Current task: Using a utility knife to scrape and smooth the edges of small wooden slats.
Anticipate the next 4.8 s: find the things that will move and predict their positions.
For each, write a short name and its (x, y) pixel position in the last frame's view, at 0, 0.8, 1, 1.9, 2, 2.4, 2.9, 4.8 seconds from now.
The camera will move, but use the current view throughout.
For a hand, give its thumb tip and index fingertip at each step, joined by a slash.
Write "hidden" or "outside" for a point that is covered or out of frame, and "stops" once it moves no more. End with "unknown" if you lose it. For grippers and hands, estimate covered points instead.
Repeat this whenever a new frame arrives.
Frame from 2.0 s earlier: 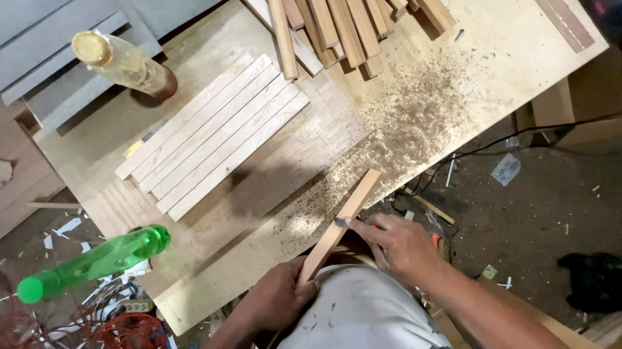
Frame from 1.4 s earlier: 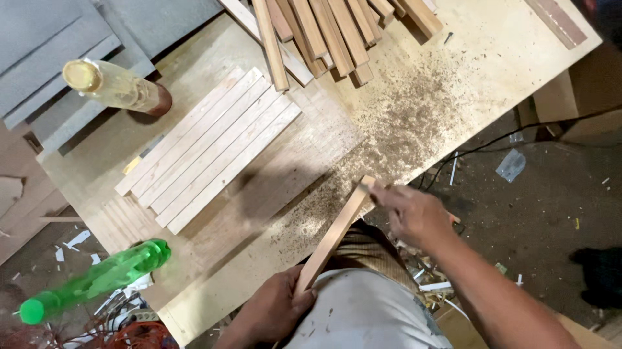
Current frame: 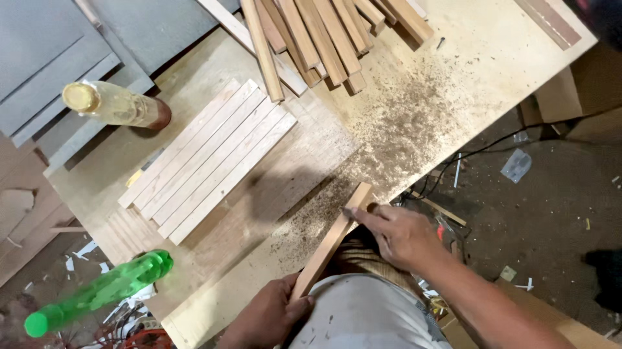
red and black utility knife: (394, 224) (412, 208) (411, 206) (401, 195) (397, 214) (396, 211) (401, 211) (483, 270)
tan wooden slat: (327, 247) (328, 243) (328, 241) (325, 241) (325, 240) (324, 242) (322, 240) (336, 268)
left hand: (313, 299)/(319, 297) (311, 300)/(318, 286) (308, 300)/(319, 282) (311, 296)/(319, 294) (311, 298)/(317, 296) (312, 297)/(310, 299) (308, 296)/(318, 290) (305, 313)/(314, 265)
right hand: (377, 218)/(351, 200) (389, 215)/(369, 192) (385, 215)/(363, 194) (386, 202)/(368, 176) (380, 213)/(357, 188) (378, 216)/(355, 193) (384, 219)/(362, 192) (504, 240)/(512, 187)

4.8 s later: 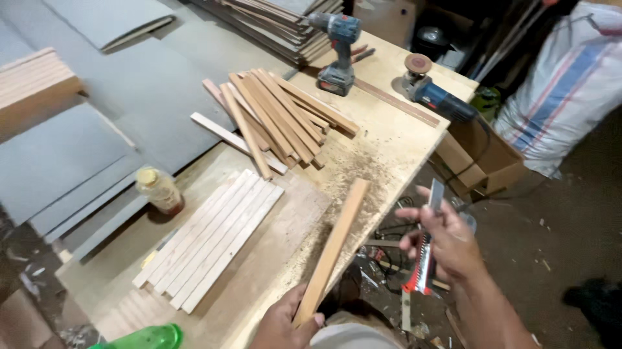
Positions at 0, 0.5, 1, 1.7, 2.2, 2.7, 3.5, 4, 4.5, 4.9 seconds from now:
red and black utility knife: (426, 242) hidden hidden outside (384, 285) (329, 315) (367, 233) (319, 300) (327, 290) (332, 277)
tan wooden slat: (332, 252) (258, 125) (276, 144) stops
pale wooden slat with tan edges: (234, 249) (234, 249) (234, 249) (251, 252) (314, 279) (317, 274) (312, 272) (307, 268) (304, 278) (305, 276)
left hand: (318, 316)/(316, 284) (299, 168)/(269, 164) (243, 261)/(220, 245) (239, 296)/(227, 293) (290, 330)/(298, 314) (297, 331)/(309, 325) (289, 328)/(303, 315) (282, 321)/(279, 343) (287, 336)/outside (285, 337)/outside

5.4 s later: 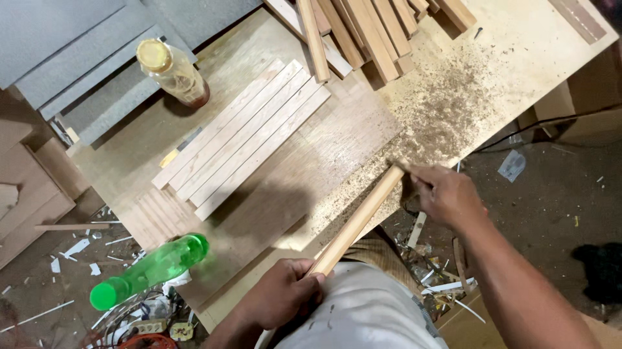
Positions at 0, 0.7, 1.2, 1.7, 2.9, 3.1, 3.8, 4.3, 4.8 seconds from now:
red and black utility knife: (428, 182) (395, 227) (421, 199) (431, 186) (439, 181) (435, 184) (417, 213) (425, 207) (435, 190)
pale wooden slat with tan edges: (354, 226) (357, 218) (357, 218) (357, 218) (358, 216) (357, 217) (360, 218) (362, 215) (354, 221)
left hand: (324, 277)/(315, 296) (324, 276)/(314, 293) (324, 274)/(317, 291) (324, 275)/(323, 286) (320, 270)/(327, 281) (323, 268)/(322, 279) (330, 276)/(325, 286) (329, 272)/(324, 284) (322, 267)/(323, 273)
right hand: (412, 189)/(402, 176) (378, 229)/(363, 213) (402, 204)/(387, 187) (407, 189)/(398, 170) (420, 179)/(411, 164) (417, 187)/(409, 172) (394, 213)/(382, 194) (410, 205)/(393, 187) (419, 187)/(415, 172)

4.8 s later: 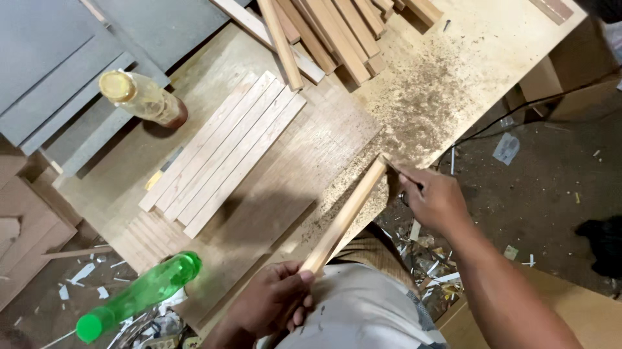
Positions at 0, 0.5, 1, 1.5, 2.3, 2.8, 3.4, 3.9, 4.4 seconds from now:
red and black utility knife: (418, 184) (371, 242) (383, 225) (413, 172) (410, 184) (419, 175) stops
left hand: (311, 272)/(314, 278) (310, 265)/(318, 273) (308, 263)/(322, 270) (303, 264)/(323, 266) (304, 262)/(326, 263) stops
right hand: (402, 183)/(398, 168) (359, 246)/(334, 235) (370, 226)/(344, 221) (397, 177)/(385, 156) (395, 184)/(382, 166) (400, 154)/(397, 132) (397, 150)/(393, 135) stops

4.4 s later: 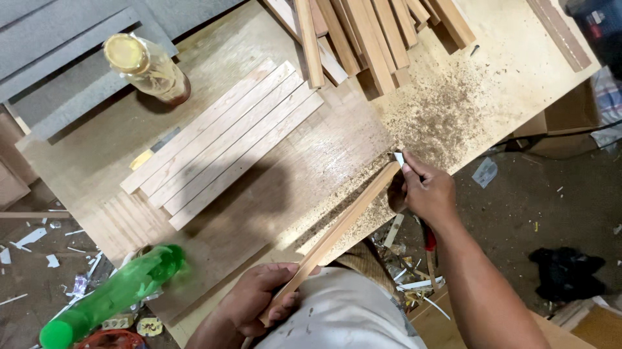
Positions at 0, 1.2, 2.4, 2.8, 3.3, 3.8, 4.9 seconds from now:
red and black utility knife: (418, 199) (408, 218) (363, 260) (392, 273) (372, 294) (368, 289) (367, 294)
pale wooden slat with tan edges: (331, 240) (331, 240) (335, 237) (333, 245) (347, 237) stops
left hand: (297, 269)/(317, 272) (296, 269)/(317, 274) (300, 267)/(309, 272) (309, 294)/(311, 290) (318, 297)/(330, 272) (321, 299)/(332, 287) (320, 298)/(322, 294)
right hand: (404, 173)/(404, 155) (388, 196)/(384, 176) (344, 247)/(333, 225) (391, 260)/(382, 230) (354, 297)/(343, 267) (361, 290)/(341, 274) (354, 295)/(335, 279)

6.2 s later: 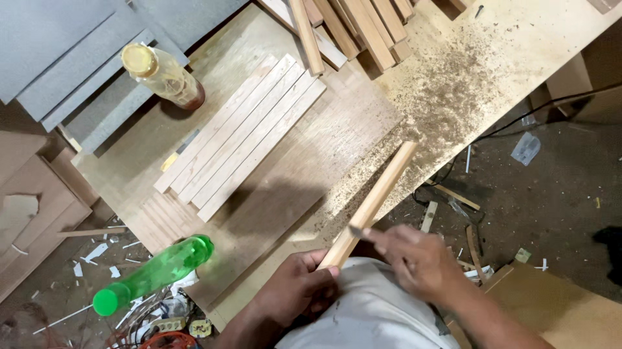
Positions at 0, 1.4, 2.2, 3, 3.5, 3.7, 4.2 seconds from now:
red and black utility knife: (398, 248) (394, 251) (404, 235) (417, 220) (415, 212) (407, 227) (406, 226)
left hand: (339, 272)/(349, 266) (339, 272)/(351, 258) (338, 268)/(347, 262) (336, 270)/(349, 257) (332, 266)/(343, 255) stops
right hand: (382, 250)/(366, 236) (387, 236)/(366, 227) (400, 227)/(379, 217) (403, 212)/(376, 198) (405, 209)/(388, 193) (400, 219)/(380, 202) (396, 223)/(374, 210)

